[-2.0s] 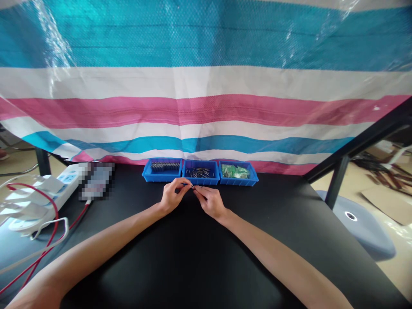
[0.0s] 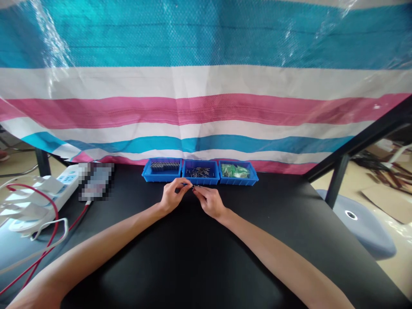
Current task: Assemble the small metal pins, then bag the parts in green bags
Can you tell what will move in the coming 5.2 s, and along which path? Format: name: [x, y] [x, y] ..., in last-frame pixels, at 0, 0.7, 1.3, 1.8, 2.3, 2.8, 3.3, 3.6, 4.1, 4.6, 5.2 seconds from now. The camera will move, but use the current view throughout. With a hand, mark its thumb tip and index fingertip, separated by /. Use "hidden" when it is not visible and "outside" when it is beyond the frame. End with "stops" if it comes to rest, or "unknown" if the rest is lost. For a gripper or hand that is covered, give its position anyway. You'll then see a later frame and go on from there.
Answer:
left hand: [190, 187]/[189, 183] [189, 186]/[190, 183] [190, 186]/[189, 182] [190, 186]/[189, 183] [190, 186]/[189, 183] [191, 189]/[188, 187] [184, 186]/[186, 184] [181, 192]/[186, 191] [182, 187]/[185, 186] [187, 185]/[187, 183] [188, 186]/[188, 183]

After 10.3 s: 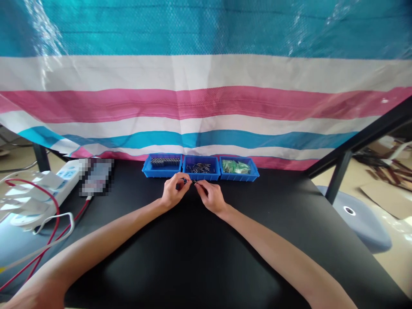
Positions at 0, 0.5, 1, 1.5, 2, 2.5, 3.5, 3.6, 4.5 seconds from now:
right hand: [197, 185]/[194, 186] [198, 186]/[193, 178] [198, 186]/[194, 176] [197, 186]/[194, 178] [197, 185]/[194, 179] [198, 185]/[195, 179] [199, 184]/[197, 180] [198, 183]/[197, 180] [199, 183]/[196, 186]

